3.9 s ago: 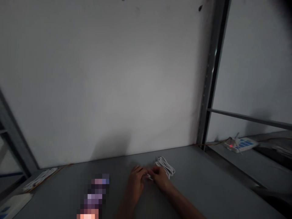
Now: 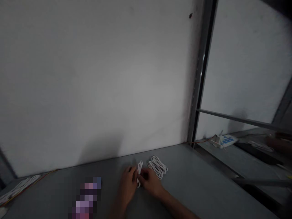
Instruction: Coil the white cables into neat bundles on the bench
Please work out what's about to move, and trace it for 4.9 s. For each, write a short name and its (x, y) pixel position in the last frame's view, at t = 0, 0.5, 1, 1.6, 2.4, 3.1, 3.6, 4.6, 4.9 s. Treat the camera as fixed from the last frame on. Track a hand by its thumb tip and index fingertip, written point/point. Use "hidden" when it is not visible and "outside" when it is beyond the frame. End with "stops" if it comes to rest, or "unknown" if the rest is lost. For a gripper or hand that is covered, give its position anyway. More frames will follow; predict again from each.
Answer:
white cable bundle: (139, 173) (138, 173) (138, 170) (139, 167) (144, 172) (143, 173) (141, 167) (139, 175) (140, 173)
left hand: (136, 170)/(139, 172) (137, 169)/(141, 172) (138, 169)/(141, 169) (139, 167)/(140, 173) (140, 170)/(141, 174) (141, 170)/(141, 175) (142, 170)/(143, 167) (142, 171)/(145, 173) (142, 171)/(145, 171)
right hand: (136, 175)/(138, 180) (138, 175)/(136, 178) (141, 172)/(136, 168) (142, 167)/(139, 165) (141, 174)/(140, 172) (140, 169)/(140, 178) (141, 168)/(138, 171) (141, 173)/(139, 170) (141, 174)/(140, 169)

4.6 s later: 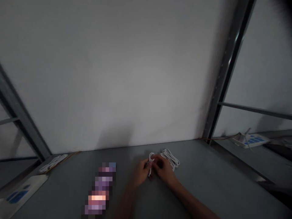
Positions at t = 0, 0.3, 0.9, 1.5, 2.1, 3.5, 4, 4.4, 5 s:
white cable bundle: (151, 163) (151, 162) (152, 160) (154, 161) (152, 158) hidden (134, 157) (136, 155) (133, 162)
white cable bundle: (167, 161) (167, 161) (167, 161) (167, 161) (167, 161) (167, 161) (164, 154) (160, 158) (161, 157)
right hand: (153, 162)/(151, 159) (152, 162)/(151, 158) (152, 162)/(155, 154) (152, 164)/(156, 158) (151, 161)/(154, 156) (174, 146)/(173, 148) (164, 160)/(161, 153) (166, 164)/(161, 157) (158, 154)/(159, 158)

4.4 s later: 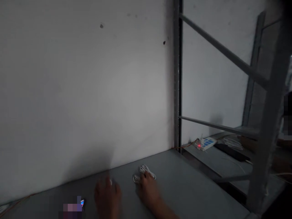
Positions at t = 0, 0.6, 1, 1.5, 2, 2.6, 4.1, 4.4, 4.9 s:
white cable bundle: (110, 182) (107, 192) stops
white cable bundle: (137, 179) (135, 178) (133, 182) (133, 187) (132, 186) (130, 185) (129, 184) (131, 185) (133, 187)
left hand: (113, 181)/(109, 175) (133, 182)/(135, 185) (134, 183)/(135, 188) (130, 184)/(133, 188) (129, 186)/(133, 185) (131, 187)/(132, 183) (122, 181)/(124, 186) unknown
right hand: (144, 184)/(139, 178) (135, 175)/(136, 179) (133, 178)/(134, 185) unknown

